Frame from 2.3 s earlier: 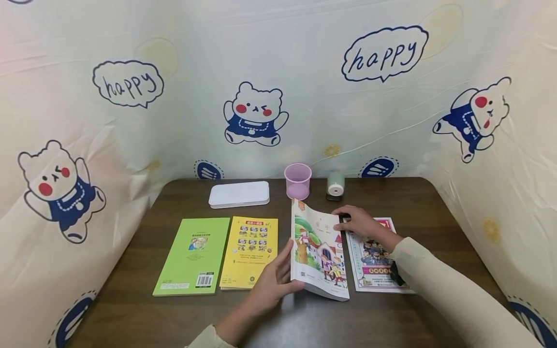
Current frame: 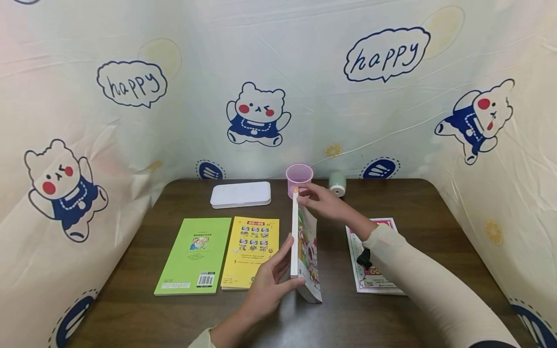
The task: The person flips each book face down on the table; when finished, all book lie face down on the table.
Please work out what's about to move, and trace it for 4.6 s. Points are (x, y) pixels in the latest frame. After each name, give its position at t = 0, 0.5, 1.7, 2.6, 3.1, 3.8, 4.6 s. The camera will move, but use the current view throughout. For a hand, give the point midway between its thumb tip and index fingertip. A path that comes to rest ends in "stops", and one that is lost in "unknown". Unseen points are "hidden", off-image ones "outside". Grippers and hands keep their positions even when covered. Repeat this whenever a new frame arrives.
cream book with colorful castle cover: (305, 246) (299, 244) (302, 239) (310, 246) (315, 251) stops
left hand: (291, 258) (290, 258) (308, 259) (320, 275) (309, 288) stops
right hand: (288, 193) (286, 191) (299, 192) (311, 203) (318, 209) (328, 215) (325, 218)

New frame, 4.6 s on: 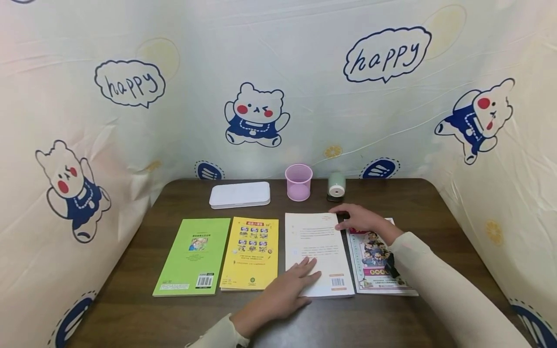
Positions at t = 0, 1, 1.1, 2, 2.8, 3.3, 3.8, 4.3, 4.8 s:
right hand: (325, 219) (324, 221) (325, 221) (364, 222) (375, 226) stops

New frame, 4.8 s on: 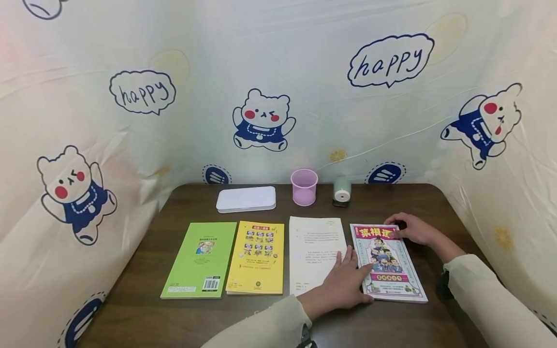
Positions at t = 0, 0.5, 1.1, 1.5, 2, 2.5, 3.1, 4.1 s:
pale blue book with magenta title: (387, 261) (390, 259) (391, 257) (391, 255) (390, 254) (389, 252) (382, 250) (370, 245)
left hand: (368, 283) (373, 270) (372, 257) (375, 256) (377, 254) (380, 256) (382, 258) (382, 262)
right hand: (379, 231) (379, 231) (379, 230) (379, 230) (376, 227) (371, 221) (365, 213) (359, 200)

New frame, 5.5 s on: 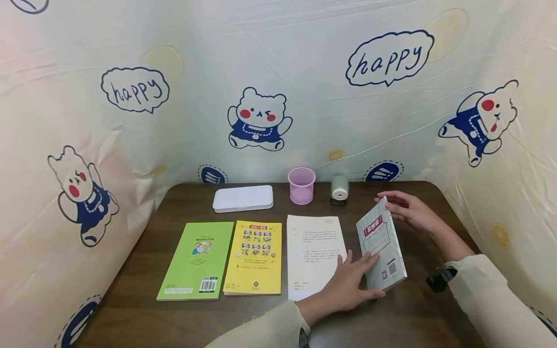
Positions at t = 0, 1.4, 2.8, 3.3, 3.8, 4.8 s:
pale blue book with magenta title: (381, 246) (391, 263) (384, 261) (383, 260) (382, 260) hidden
left hand: (375, 274) (377, 296) unknown
right hand: (374, 201) (386, 221) (379, 228) stops

